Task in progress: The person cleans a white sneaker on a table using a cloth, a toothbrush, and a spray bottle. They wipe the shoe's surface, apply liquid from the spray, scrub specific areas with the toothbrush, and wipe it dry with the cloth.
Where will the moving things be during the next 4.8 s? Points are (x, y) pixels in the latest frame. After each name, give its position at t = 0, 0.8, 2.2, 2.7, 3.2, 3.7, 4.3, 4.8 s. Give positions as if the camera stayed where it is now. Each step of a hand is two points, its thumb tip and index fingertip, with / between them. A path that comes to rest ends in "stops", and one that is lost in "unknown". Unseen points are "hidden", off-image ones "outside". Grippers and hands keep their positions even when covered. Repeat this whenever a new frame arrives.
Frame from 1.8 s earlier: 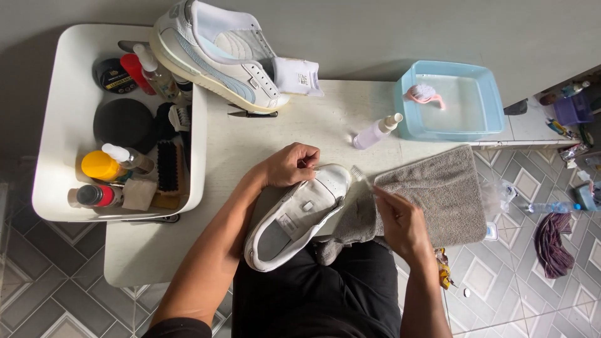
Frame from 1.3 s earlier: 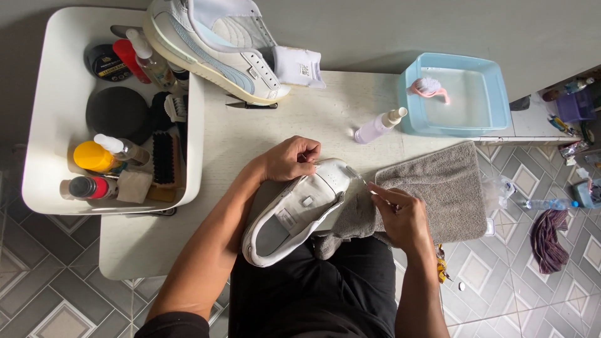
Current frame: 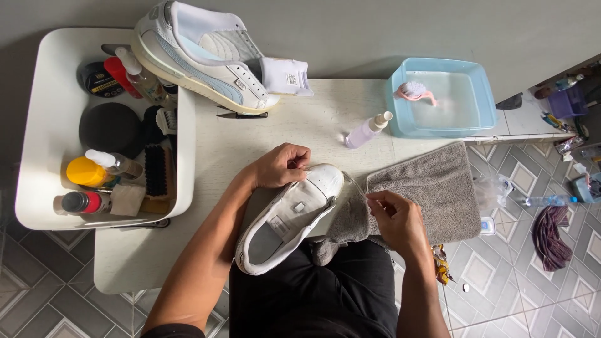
clear toothbrush: (362, 192) (351, 184) (354, 182) (348, 194) (348, 210) (361, 203) (356, 207) (354, 195)
right hand: (372, 205)/(366, 199) (356, 190)/(349, 190) (360, 193)/(355, 192) (357, 197)/(352, 197) (359, 210)/(355, 211) (368, 212)/(365, 210) (366, 210)/(362, 209) (359, 203)/(356, 204)

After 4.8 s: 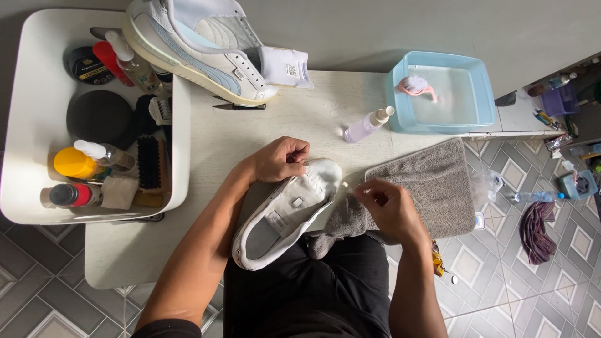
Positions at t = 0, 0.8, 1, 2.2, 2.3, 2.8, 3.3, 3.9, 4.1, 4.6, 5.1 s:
clear toothbrush: (353, 191) (343, 188) (351, 179) (351, 201) (358, 189) (355, 187) (348, 184) (362, 175) (349, 189) (337, 212) (354, 188)
right hand: (358, 199)/(355, 200) (348, 190)/(344, 189) (356, 187)/(351, 187) (363, 204)/(360, 202) (364, 201)/(362, 199) (356, 178)/(359, 187) (353, 167)/(361, 184) (369, 170)/(371, 189) (358, 178)/(363, 204) (346, 211)/(339, 204) (359, 194)/(353, 190)

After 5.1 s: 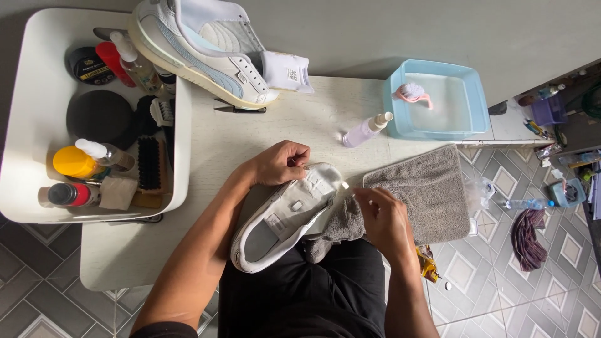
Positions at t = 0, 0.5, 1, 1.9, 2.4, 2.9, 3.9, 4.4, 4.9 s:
clear toothbrush: (353, 192) (342, 188) (339, 187) (353, 183) (354, 194) (353, 202) (353, 188) (373, 166) (372, 156)
right hand: (357, 198)/(352, 194) (349, 191)/(343, 189) (348, 188)/(342, 186) (354, 189)/(348, 187) (359, 199)/(357, 195) (364, 202)/(362, 202) (355, 194)/(352, 198) (384, 176)/(378, 168) (373, 196)/(378, 200)

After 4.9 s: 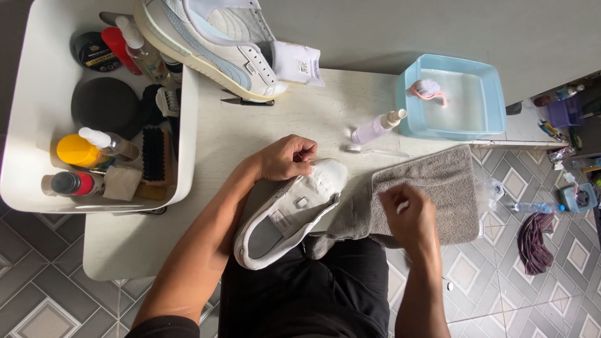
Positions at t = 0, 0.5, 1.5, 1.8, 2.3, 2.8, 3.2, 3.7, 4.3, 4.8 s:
white sneaker: (290, 210) (290, 211) (291, 213) (289, 214) (285, 211) (309, 218) stops
gray towel: (416, 185) (413, 201) (399, 200) (396, 201) (437, 219) outside outside (488, 243) (503, 248) (479, 239)
left hand: (308, 169)/(300, 160) (306, 172)/(296, 161) (308, 171)/(301, 162) (307, 172)/(300, 164) (314, 169)/(306, 163) (421, 276)/(388, 196) (451, 335)/(437, 272) (368, 273)/(367, 252) (318, 246)/(333, 239) (316, 247)/(334, 242)
right hand: (380, 195)/(386, 199) (301, 243)/(308, 238) (342, 173)/(338, 179) (325, 181)/(326, 169) (340, 155)/(336, 163) (409, 228)/(393, 199) (425, 235)/(400, 226) (419, 236)/(412, 215) (374, 218)/(373, 209) (366, 207)/(356, 207)

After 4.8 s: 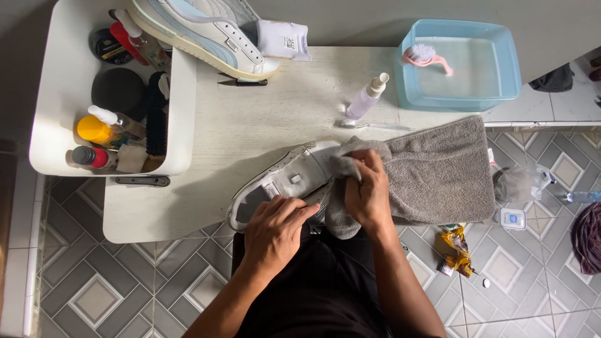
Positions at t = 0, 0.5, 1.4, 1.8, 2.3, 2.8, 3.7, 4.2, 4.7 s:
white sneaker: (288, 183) (287, 184) (268, 161) (268, 161) (268, 161) (268, 161) (269, 157) (276, 145) (292, 133)
gray towel: (416, 175) (414, 176) (406, 185) (406, 189) (403, 187) (400, 193) (407, 187) (397, 180) (384, 175)
left hand: (299, 213)/(316, 208) (299, 212)/(316, 206) (295, 213)/(299, 196) (385, 266)/(395, 205) (376, 237)/(393, 211) (385, 307)/(375, 221) (281, 188)/(267, 179) (289, 170)/(258, 131) (282, 162)/(272, 133)
right hand: (353, 176)/(342, 176) (347, 169)/(337, 167) (388, 242)/(383, 216) (377, 239)/(376, 217) (379, 227)/(380, 217) (368, 226)/(372, 212) (365, 220)/(369, 199) (329, 227)/(335, 199) (298, 222)/(302, 191)

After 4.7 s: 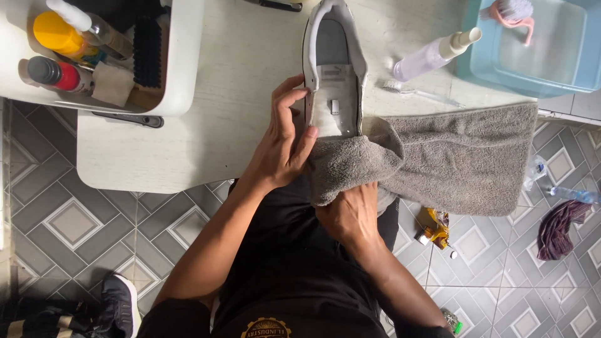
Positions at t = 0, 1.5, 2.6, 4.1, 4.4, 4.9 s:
white sneaker: (334, 89) (346, 87) (343, 81) (353, 95) (357, 84) (354, 86)
gray towel: (427, 160) (434, 164) (437, 161) (444, 164) (441, 163) (437, 167)
left hand: (315, 126)/(308, 85) (314, 126)/(305, 95) (370, 138)/(370, 121) (354, 186)/(338, 149) (385, 135)/(356, 124) (380, 142)/(356, 123)
right hand: (314, 194)/(323, 159) (346, 212)/(360, 228) (354, 203)/(359, 203) (369, 189)/(365, 175) (375, 183)/(373, 169) (378, 178)/(373, 167)

